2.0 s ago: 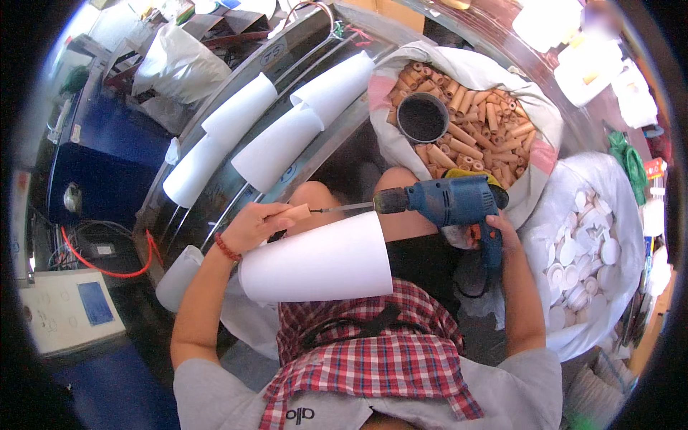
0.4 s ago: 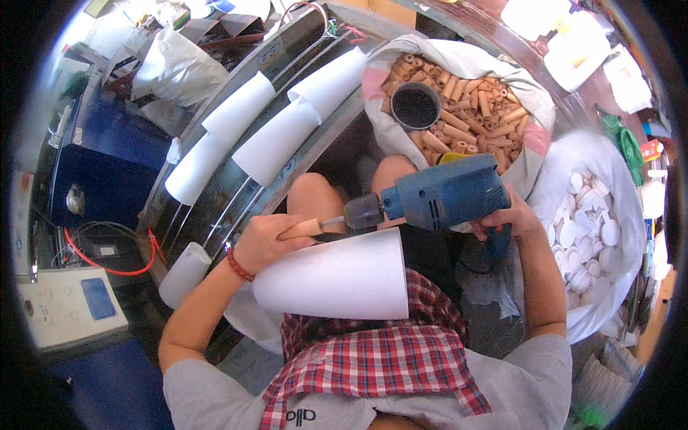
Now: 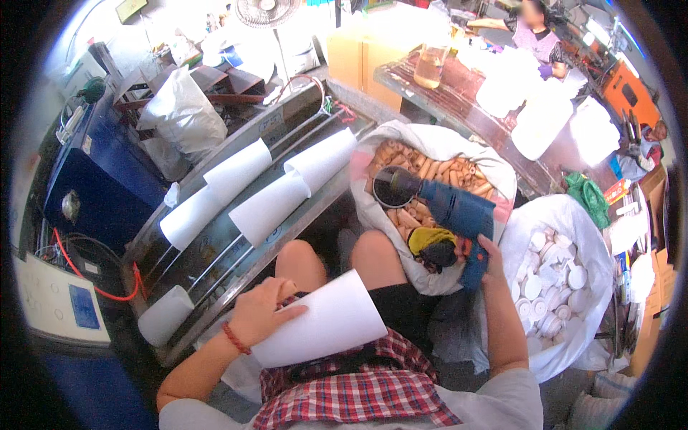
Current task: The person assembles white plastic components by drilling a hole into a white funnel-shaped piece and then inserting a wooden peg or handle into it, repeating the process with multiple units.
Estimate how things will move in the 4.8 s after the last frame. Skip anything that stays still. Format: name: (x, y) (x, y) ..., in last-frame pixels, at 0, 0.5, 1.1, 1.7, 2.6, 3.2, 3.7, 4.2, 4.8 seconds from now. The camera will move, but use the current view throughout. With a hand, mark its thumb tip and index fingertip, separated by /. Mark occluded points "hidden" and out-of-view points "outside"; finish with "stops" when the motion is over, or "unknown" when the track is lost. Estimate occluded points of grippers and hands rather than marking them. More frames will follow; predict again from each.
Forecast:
blue electric drill: (460, 211) (448, 166) stops
white plastic jug: (320, 320) (315, 324) (271, 334) (524, 144) (540, 108) stops
white plastic jug: (166, 315) (166, 315) (166, 315) hidden (175, 302) (201, 245) (192, 244) (187, 265) (181, 249)
yellow and black cloth: (433, 246) (433, 246) (433, 246) (433, 246) (433, 246) (362, 175) (169, 251) (169, 244) (166, 237)
left hand: (305, 305)/(290, 296) (313, 322)/(293, 303) (247, 253)/(252, 243) (200, 300)/(189, 289) (163, 288)/(146, 277) (188, 249)/(175, 248) (163, 284)/(166, 276) (202, 288)/(179, 288) (166, 286)/(162, 285)
right hand: (479, 237)/(465, 236) (457, 182)/(451, 187) (276, 309)/(274, 289) (537, 158)/(535, 164) (446, 217)/(449, 209) (387, 191)/(373, 160) (192, 265)/(168, 241) (183, 241)/(171, 226) (184, 266)/(164, 251)

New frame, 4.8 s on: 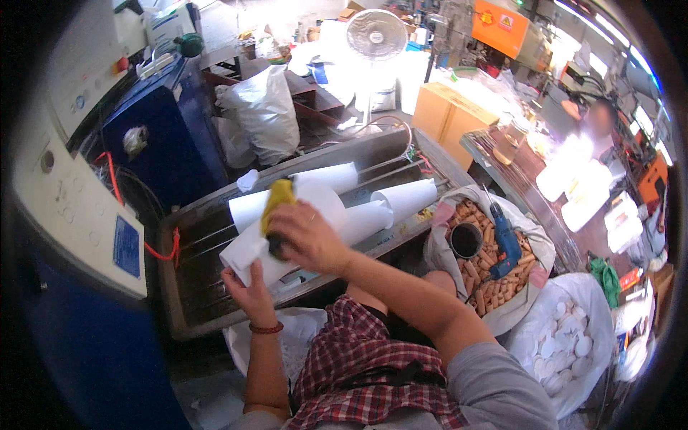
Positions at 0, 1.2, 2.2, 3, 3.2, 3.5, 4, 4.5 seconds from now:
white plastic jug: (282, 232) (427, 308) (393, 314) (397, 323) (395, 325) (399, 326) (489, 323) (465, 273)
yellow and black cloth: (279, 215) (506, 300) stops
wooden peg handle: hidden hidden (388, 296) (381, 311) (374, 310) (371, 313) (381, 295) (348, 235)
left hand: (254, 261)/(242, 259) (335, 309)/(312, 289) (363, 307)/(347, 282) (379, 332)/(361, 298) (378, 332)/(361, 297) (376, 335)/(360, 300) (382, 311)/(383, 289) (361, 241)/(354, 243)
right hand: (287, 249)/(274, 227) (523, 280)/(526, 278) (400, 306)/(398, 289) (378, 316)/(380, 315) (377, 322)/(388, 308) (366, 324)/(369, 319) (504, 330)/(512, 319) (548, 366)/(548, 372)

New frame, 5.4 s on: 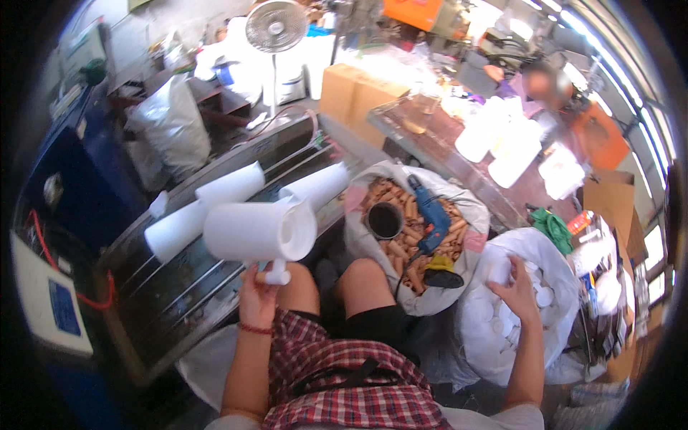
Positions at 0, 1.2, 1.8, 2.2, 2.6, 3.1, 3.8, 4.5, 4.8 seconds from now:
blue electric drill: (431, 211) (431, 211) (431, 211) (431, 211) (431, 211) (428, 207) (446, 214) (424, 273) (425, 274)
white plastic jug: (258, 231) (239, 241) (227, 245) (218, 235) (273, 303) (311, 328) (317, 328) stops
wooden peg handle: (261, 277) (238, 292) (231, 296) (224, 293) hidden hidden hidden (298, 299) (298, 299)
round white plastic lid: hidden (277, 238) (269, 246) (285, 255) hidden hidden hidden hidden hidden
left hand: (251, 267)/(257, 261) (234, 280)/(240, 273) (228, 283)/(232, 280) (220, 281)/(219, 285) (243, 285)/(246, 294) (321, 296)/(307, 294) (364, 214)/(361, 214) (319, 239)/(321, 237) (323, 237)/(325, 236)
right hand: (490, 289)/(507, 260) (307, 265)/(293, 213) (293, 258)/(275, 214) (285, 267)/(283, 248) (435, 231)/(431, 227) (440, 222)/(429, 226) (457, 233)/(445, 235) (443, 289)/(433, 290) (442, 291)/(433, 289)

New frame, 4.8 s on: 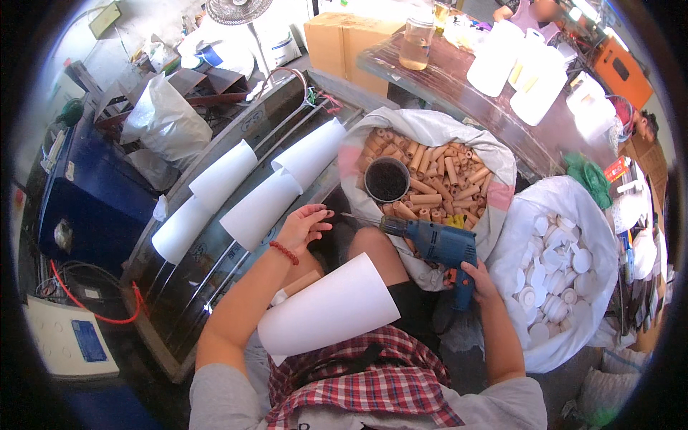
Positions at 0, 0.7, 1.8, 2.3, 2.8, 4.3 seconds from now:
blue electric drill: (444, 243) (443, 243) (439, 248) (440, 250) (437, 252) (453, 149)
white plastic jug: (329, 309) (329, 309) (318, 300) (315, 293) (326, 302) (333, 348)
wooden peg handle: (301, 283) (301, 283) (297, 255) (302, 246) (318, 252) (305, 322)
small black screw: (328, 211) (341, 216) (340, 236) (327, 243) hidden hidden
left hand: (321, 211)/(325, 209) (331, 214)/(334, 215) (298, 258)/(298, 257) (302, 246)/(301, 253) (319, 250)/(320, 253) (326, 340)/(300, 335)
right hand: (464, 263)/(455, 258) (463, 264)/(454, 259) (467, 261)/(456, 261) (468, 263)/(456, 261) (468, 264)/(456, 262) (468, 168)/(456, 170)

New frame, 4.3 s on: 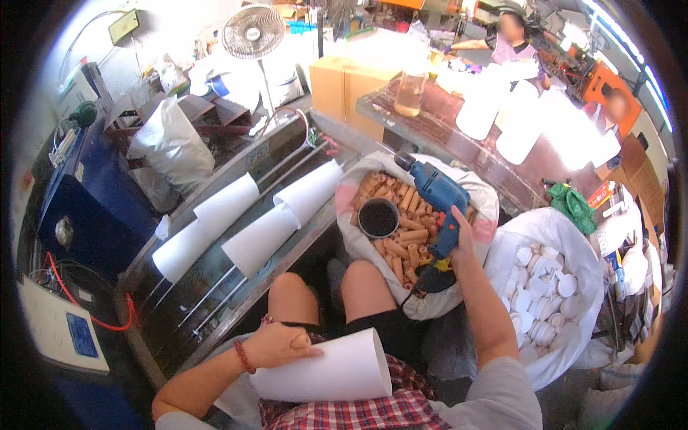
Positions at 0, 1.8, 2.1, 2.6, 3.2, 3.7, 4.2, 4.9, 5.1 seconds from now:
white plastic jug: (325, 369) (532, 148) (512, 143) stops
white plastic jug: hidden hidden outside (232, 417) (203, 426) (247, 378) (260, 385) (202, 285) (215, 281)
left hand: (320, 358)/(294, 354) (189, 424)/outside (251, 419)/(239, 414) (229, 415)/(224, 420) outside (201, 387)/(218, 382) (220, 389)/(236, 384) (162, 303)/(174, 300) (178, 292)/(191, 290)
right hand: (453, 206)/(442, 209) (521, 158)/(520, 156) (487, 177)/(488, 172) (393, 233)/(387, 220) (273, 371)/(250, 358) (257, 400)/(226, 387) (259, 405)/(226, 391) (407, 281)/(416, 256) (437, 284)/(450, 262)

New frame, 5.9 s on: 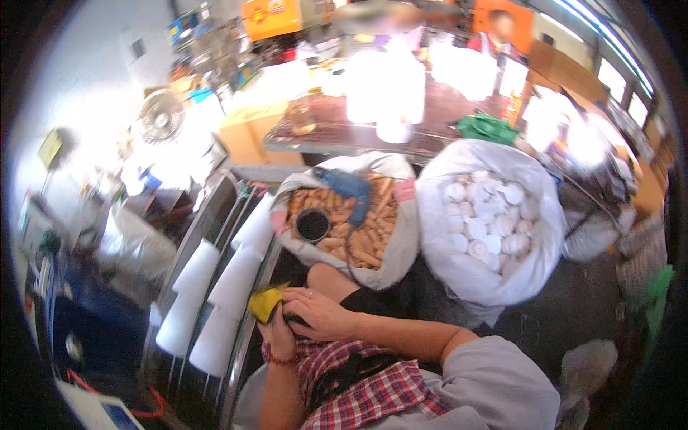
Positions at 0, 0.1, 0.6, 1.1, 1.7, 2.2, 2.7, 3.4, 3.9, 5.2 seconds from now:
yellow and black cloth: (269, 304) (279, 312) (298, 323) (292, 301) (314, 302) (319, 286) (380, 214) (380, 214) (380, 214) hidden
left hand: (274, 307)/(281, 299) (287, 308)/(285, 300) (293, 312)/(305, 305) (302, 302)/(302, 301) (316, 303)/(310, 307) (285, 326)/(284, 315) (268, 326)/(271, 322) (260, 333)/(265, 331) (253, 331)/(258, 330) (477, 139)/(478, 125)
right hand: (296, 324)/(288, 311) (304, 324)/(297, 311) (312, 328)/(292, 305) (312, 306)/(302, 290) (339, 300)/(320, 283) (337, 284)/(314, 274) (409, 266)/(416, 233) (440, 210)/(443, 203) (418, 223)/(418, 215) (535, 141)/(531, 141)

